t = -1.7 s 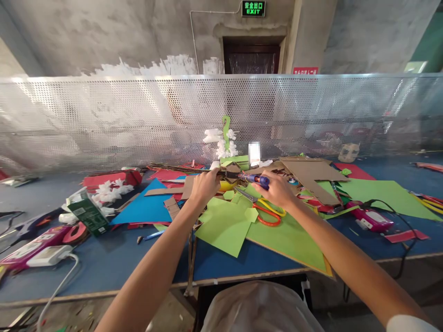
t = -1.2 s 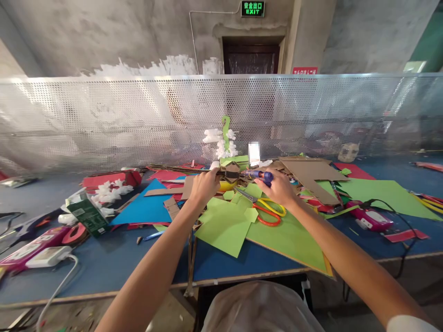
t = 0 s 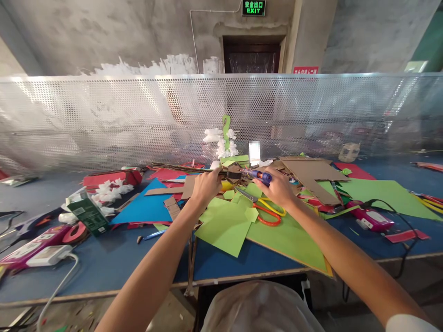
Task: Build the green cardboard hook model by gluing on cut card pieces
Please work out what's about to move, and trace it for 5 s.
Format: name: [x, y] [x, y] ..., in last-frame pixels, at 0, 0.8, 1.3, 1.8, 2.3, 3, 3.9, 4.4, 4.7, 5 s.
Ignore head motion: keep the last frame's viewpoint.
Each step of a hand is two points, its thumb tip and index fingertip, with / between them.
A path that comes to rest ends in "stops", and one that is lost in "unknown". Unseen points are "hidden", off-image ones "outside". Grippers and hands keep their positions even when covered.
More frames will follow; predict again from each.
blue hot glue gun: [260, 176] [261, 174] [265, 172] [264, 171] [258, 174] [255, 184] [246, 186] stops
left hand: [219, 177]/[219, 170] [215, 177]/[217, 169] [212, 177]/[215, 168] [210, 176]/[209, 169] [210, 179]/[210, 176] [251, 185]/[248, 178] [241, 186]/[241, 184] stops
right hand: [254, 179]/[260, 182] [256, 179]/[260, 180] [259, 178]/[261, 185] [256, 186]/[262, 183] [253, 190]/[259, 190] [252, 194]/[255, 194] [274, 156]/[270, 158] [271, 160]/[270, 161] stops

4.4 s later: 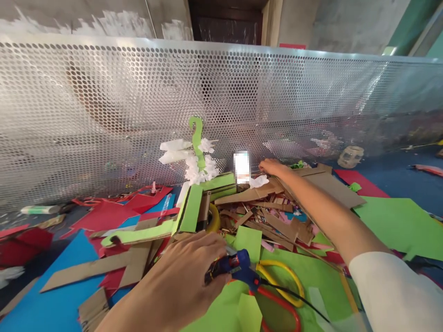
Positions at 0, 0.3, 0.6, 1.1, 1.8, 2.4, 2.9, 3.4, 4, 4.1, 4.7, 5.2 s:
blue hot glue gun: [236, 265] [236, 265] [235, 263] [237, 264] [237, 257] [238, 263] [239, 256] [229, 250] [256, 247] [261, 246] [283, 251] [270, 244]
green cardboard hook model: [187, 214] [187, 214] [187, 214] [187, 214] [187, 214] [187, 214] [187, 214] [187, 214] [187, 214] [187, 214] [192, 215] [196, 222]
long translucent glue stick: hidden hidden hidden [277, 155] [289, 170] [329, 225] [312, 225] [305, 226] [349, 246] [367, 257] outside outside
left hand: [227, 274]/[226, 260] [228, 274]/[227, 259] [227, 272]/[226, 258] [227, 272]/[226, 257] [226, 267]/[223, 243] [228, 277]/[223, 260] [229, 269]/[230, 250] [218, 259]/[219, 245] [161, 233]/[169, 206] [152, 241]/[161, 212] [176, 237]/[183, 222] [185, 245]/[194, 230]
right hand: [263, 171]/[262, 172] [260, 172]/[259, 172] [261, 173]/[260, 172] [275, 158]/[267, 157] [273, 174]/[264, 171] [280, 240]/[260, 238] [264, 239]/[246, 242] [249, 286]/[256, 264] [248, 270]/[256, 270] [253, 268]/[260, 269] [268, 276]/[269, 263] [262, 259]/[269, 249]

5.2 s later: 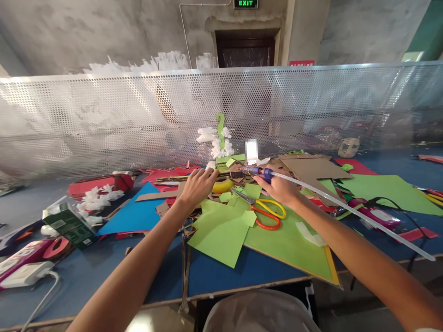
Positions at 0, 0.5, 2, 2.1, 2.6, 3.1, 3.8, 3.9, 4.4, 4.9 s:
blue hot glue gun: [262, 172] [259, 179] [268, 168] [268, 169] [272, 167] [269, 166] [267, 170] [267, 170] [261, 175] [260, 176]
long translucent glue stick: [353, 211] [354, 218] [335, 172] [350, 164] [356, 168] [367, 197] [350, 210] [364, 208] [360, 211] [361, 213]
right hand: [256, 177]/[262, 179] [253, 182]/[260, 184] [282, 158]/[271, 154] [279, 159]/[273, 153] [289, 155]/[277, 149] [262, 171]/[266, 180] [261, 173]/[266, 175] [262, 173]/[266, 175] [255, 178]/[262, 180] [254, 179]/[260, 179]

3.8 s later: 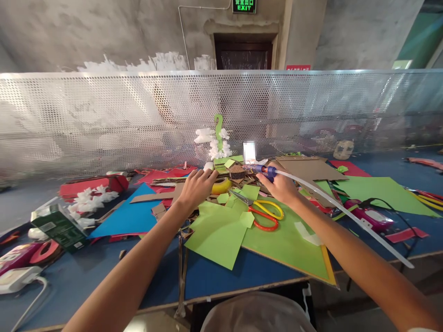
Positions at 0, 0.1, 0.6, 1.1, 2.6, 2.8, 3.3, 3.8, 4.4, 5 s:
blue hot glue gun: [265, 172] [266, 172] [260, 177] [258, 177] [268, 169] [267, 179] [252, 188] [256, 195] stops
long translucent glue stick: [346, 211] [360, 208] [356, 211] [357, 214] [305, 161] [289, 168] [279, 173] [284, 169] stops
small green card hexagon: [247, 219] [247, 219] [247, 219] [247, 219] [247, 219] [247, 219] [247, 219] [247, 220] [248, 207] [241, 167]
right hand: [259, 174]/[264, 176] [260, 174]/[264, 176] [253, 180]/[260, 182] [252, 180]/[258, 181] [275, 158]/[271, 171] [266, 186]/[266, 182] [252, 191]/[263, 197] [247, 220]/[248, 208] [246, 208]/[251, 199] [242, 166]/[245, 161]

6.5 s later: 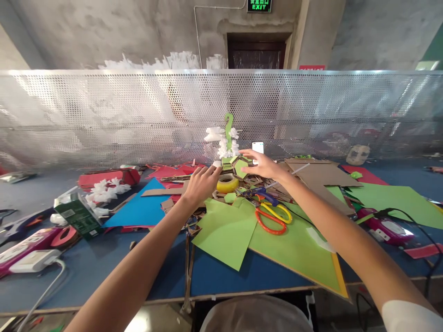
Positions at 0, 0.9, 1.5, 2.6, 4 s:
small green card hexagon: [241, 168] [239, 166] [241, 168] [242, 169] [240, 181]
left hand: [215, 175]/[219, 172] [217, 174]/[219, 171] [215, 174]/[220, 172] [216, 175]/[220, 173] [213, 174]/[225, 164]
right hand: [241, 170]/[236, 154] [238, 165]/[233, 153] [237, 163]/[236, 157] [237, 163]/[237, 158] [249, 161]/[251, 160]

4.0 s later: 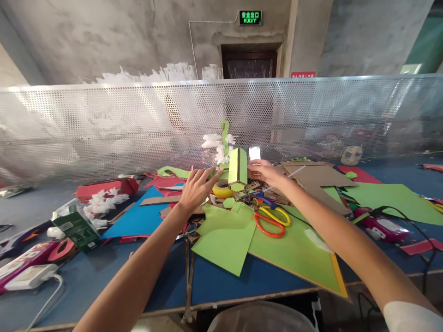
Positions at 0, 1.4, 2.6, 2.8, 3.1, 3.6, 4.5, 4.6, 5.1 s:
blue hot glue gun: [262, 198] [257, 195] [276, 184] [272, 181] [274, 182] [266, 187] [266, 188] [266, 189] [268, 183]
green cardboard hook model: [228, 171] [216, 175] [225, 175] stops
long translucent glue stick: [291, 174] [285, 178] [357, 211] [361, 234] [367, 208] [371, 213] [358, 234] [375, 223] [315, 166]
left hand: [211, 180]/[222, 169] [209, 180]/[210, 179] [218, 183]/[217, 182] stops
right hand: [245, 166]/[248, 165] [260, 202]/[271, 201] [262, 190]/[263, 187] [265, 189]/[259, 187] [265, 188]/[267, 188] [259, 191]/[270, 192] [259, 192]/[269, 192] [259, 194]/[269, 194] [288, 169]/[271, 175]

